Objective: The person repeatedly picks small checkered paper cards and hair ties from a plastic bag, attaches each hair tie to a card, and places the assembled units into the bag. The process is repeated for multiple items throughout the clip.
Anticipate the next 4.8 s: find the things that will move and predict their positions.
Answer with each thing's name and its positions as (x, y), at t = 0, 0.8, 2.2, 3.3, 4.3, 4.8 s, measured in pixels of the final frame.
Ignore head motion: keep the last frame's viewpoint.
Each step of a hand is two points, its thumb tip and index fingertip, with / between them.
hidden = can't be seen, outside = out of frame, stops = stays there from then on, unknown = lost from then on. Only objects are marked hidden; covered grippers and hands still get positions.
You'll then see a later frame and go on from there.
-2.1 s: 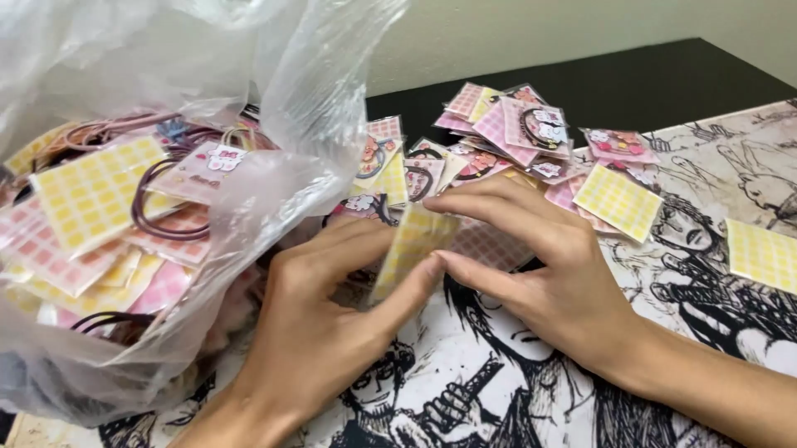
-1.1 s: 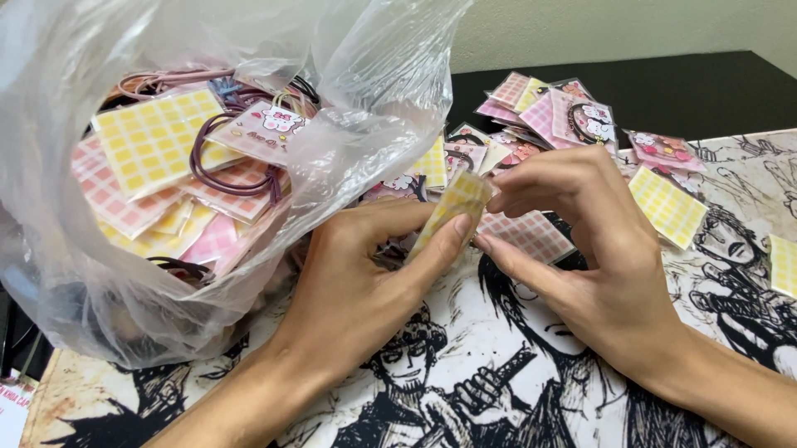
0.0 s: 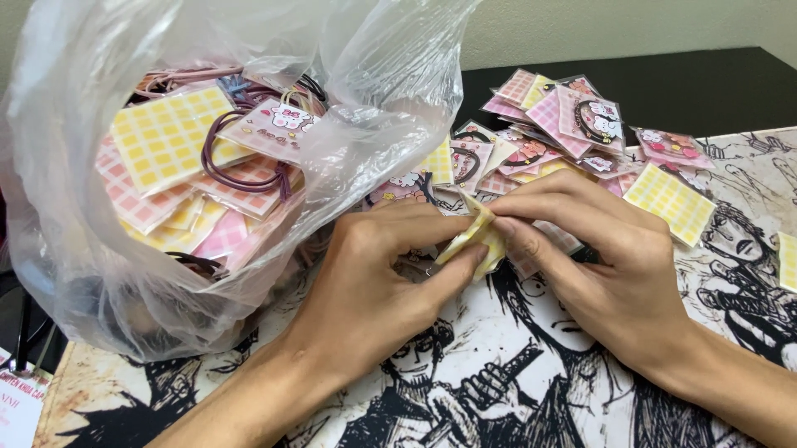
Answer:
yellow checkered card in clear sleeve: (476, 236) (480, 222) (450, 226) (452, 211) (470, 255) (538, 165)
tan hair tie: hidden hidden (503, 190) (526, 208) (523, 218) (648, 149)
left hand: (487, 246)/(504, 235) (472, 235)/(489, 216) (441, 237)/(443, 194) (449, 223)/(433, 172) (448, 224)/(463, 217) (394, 145)/(396, 136)
right hand: (499, 228)/(489, 207) (536, 183)/(518, 167) (554, 175)/(545, 202) (512, 203)/(494, 195) (505, 212)/(487, 214) (626, 101)/(605, 133)

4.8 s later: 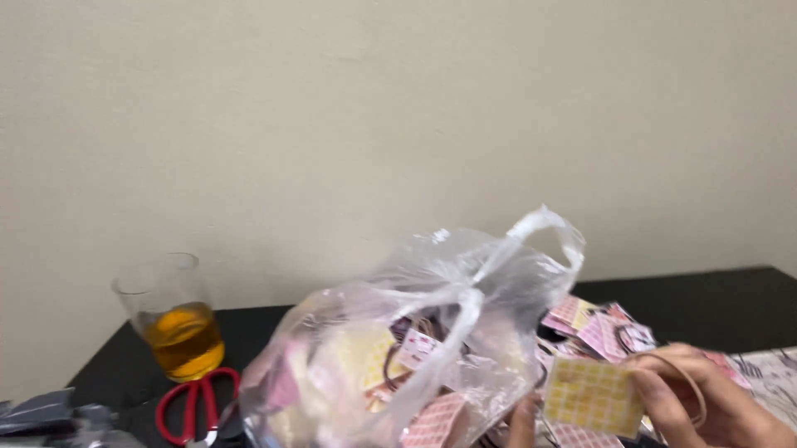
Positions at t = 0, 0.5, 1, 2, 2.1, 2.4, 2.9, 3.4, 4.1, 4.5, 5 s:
yellow checkered card in clear sleeve: (593, 396) hidden hidden (396, 414) stops
tan hair tie: (670, 386) hidden hidden (408, 361) stops
pink checkered card in clear sleeve: hidden hidden hidden hidden hidden (528, 417) (534, 422) (521, 413) (517, 397) (536, 404) (536, 413)
left hand: (500, 378)/(500, 372) (535, 423)/(516, 383) outside/(530, 443) outside/(558, 432) outside/(559, 429) (543, 444)/(539, 384) (543, 437)/(508, 408) (538, 426)/(517, 393) (533, 414)/(537, 417) (544, 433)/(554, 429) (553, 442)/outside
right hand: (637, 367)/(630, 383) (377, 331)/(398, 343) outside outside/(524, 411) outside/(528, 414) (559, 428)/(546, 404) (569, 410)/(555, 385) (551, 429)/(538, 375) (557, 437)/(548, 407) (554, 430)/(547, 390) (554, 436)/(542, 393)

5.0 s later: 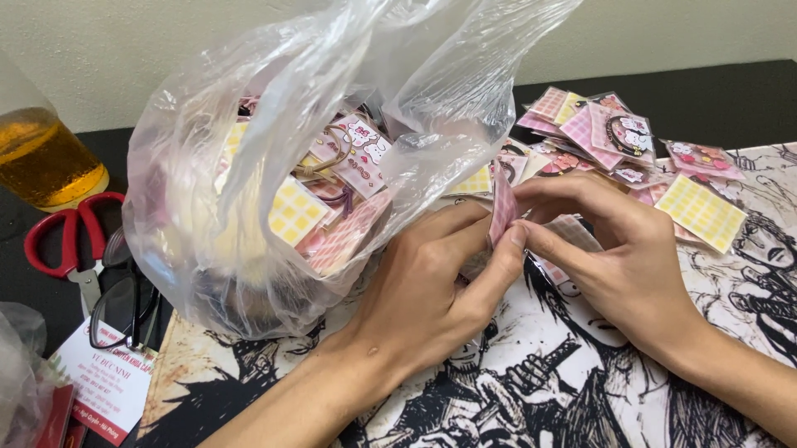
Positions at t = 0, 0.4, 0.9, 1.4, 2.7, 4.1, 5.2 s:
pink checkered card in clear sleeve: (502, 208) (500, 211) (500, 217) (508, 219) (518, 222) (497, 200) (493, 204)
navy blue hair tie: hidden hidden hidden hidden (512, 216) (601, 163) (560, 205)
left hand: (522, 234)/(517, 250) (522, 236)/(509, 261) (525, 240)/(515, 260) (525, 238)/(510, 265) (515, 248)/(496, 279) (482, 198)/(481, 206) (475, 185)/(470, 202)
right hand: (521, 235)/(513, 187) (519, 235)/(512, 197) (522, 231)/(511, 201) (525, 227)/(515, 209) (539, 208)/(526, 194) (644, 140)/(642, 182) (531, 202)/(516, 214)

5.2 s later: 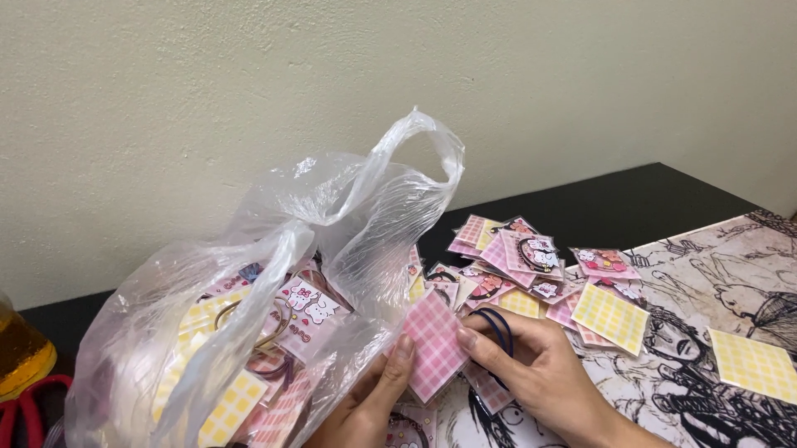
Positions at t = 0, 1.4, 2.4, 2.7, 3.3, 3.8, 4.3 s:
pink checkered card in clear sleeve: (431, 345) (458, 364) (437, 330) (443, 314) (470, 252) (297, 292) (307, 299)
navy blue hair tie: (489, 336) (521, 307) (442, 348) (449, 330) (495, 280) (251, 365) (251, 365)
left hand: (409, 335)/(414, 341) (424, 354)/(438, 348) (423, 349)/(430, 329) (408, 330)/(415, 310) (417, 317)/(425, 324) (408, 320)/(426, 337) (346, 329)/(414, 318)
right hand: (462, 340)/(453, 351) (492, 325)/(475, 317) (478, 322)/(445, 338) (484, 314)/(454, 323) (525, 208)/(475, 270) (217, 258)/(229, 282) outside/(380, 423)

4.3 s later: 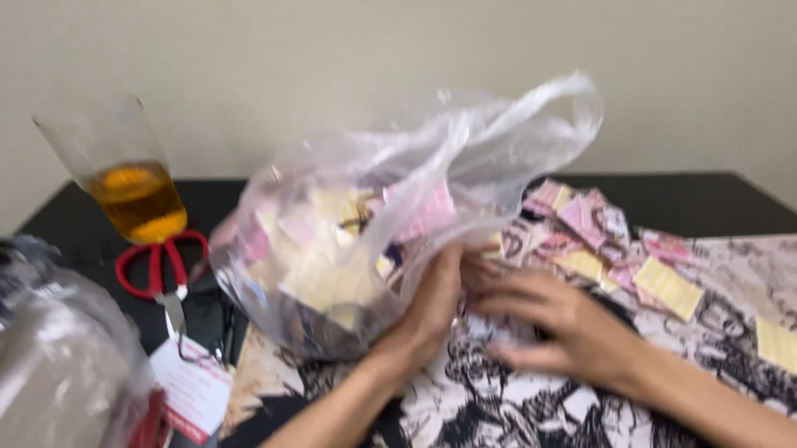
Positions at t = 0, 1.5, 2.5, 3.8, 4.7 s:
left hand: (448, 238)/(497, 247) (502, 297)/(517, 264) (521, 275)/(526, 279) (520, 294)/(527, 286) (526, 307)/(535, 285)
right hand: (482, 351)/(466, 315) (515, 299)/(504, 273) (524, 284)/(525, 248) (522, 291)/(518, 260) (522, 289)/(521, 261)

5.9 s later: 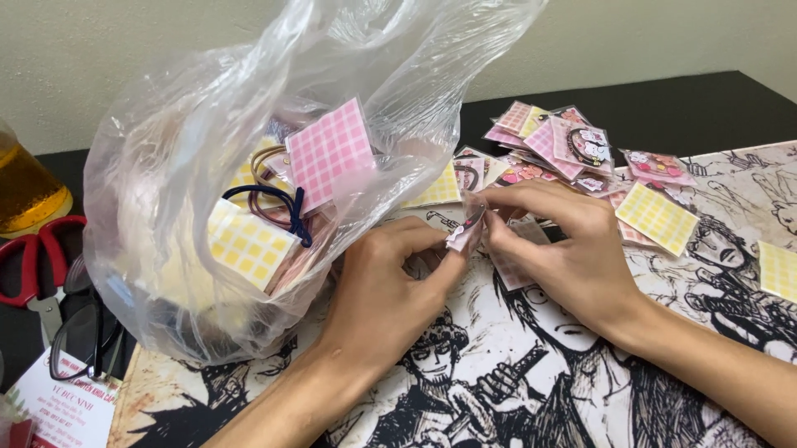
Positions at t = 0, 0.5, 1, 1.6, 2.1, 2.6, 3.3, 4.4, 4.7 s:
salmon checkered bunny card in clear sleeve: (468, 227) (472, 221) (467, 205) (458, 214) (460, 214) (463, 214) (465, 215) (460, 207) (456, 206)
dark brown hair tie: hidden hidden hidden (524, 181) (536, 182) (527, 197) stops
left hand: (467, 253)/(479, 240) (464, 249)/(476, 244) (452, 222)/(452, 258) (443, 224)/(446, 263) (447, 220)/(456, 228) (452, 222)/(466, 235) (453, 223)/(462, 249) (472, 233)/(463, 243) (457, 231)/(454, 258)
right hand: (484, 225)/(474, 197) (503, 207)/(489, 183) (524, 187)/(501, 175) (543, 156)/(532, 185) (516, 172)/(487, 177) (504, 198)/(486, 199) (498, 197)/(488, 215) (493, 209)/(483, 218) (488, 201)/(488, 227)

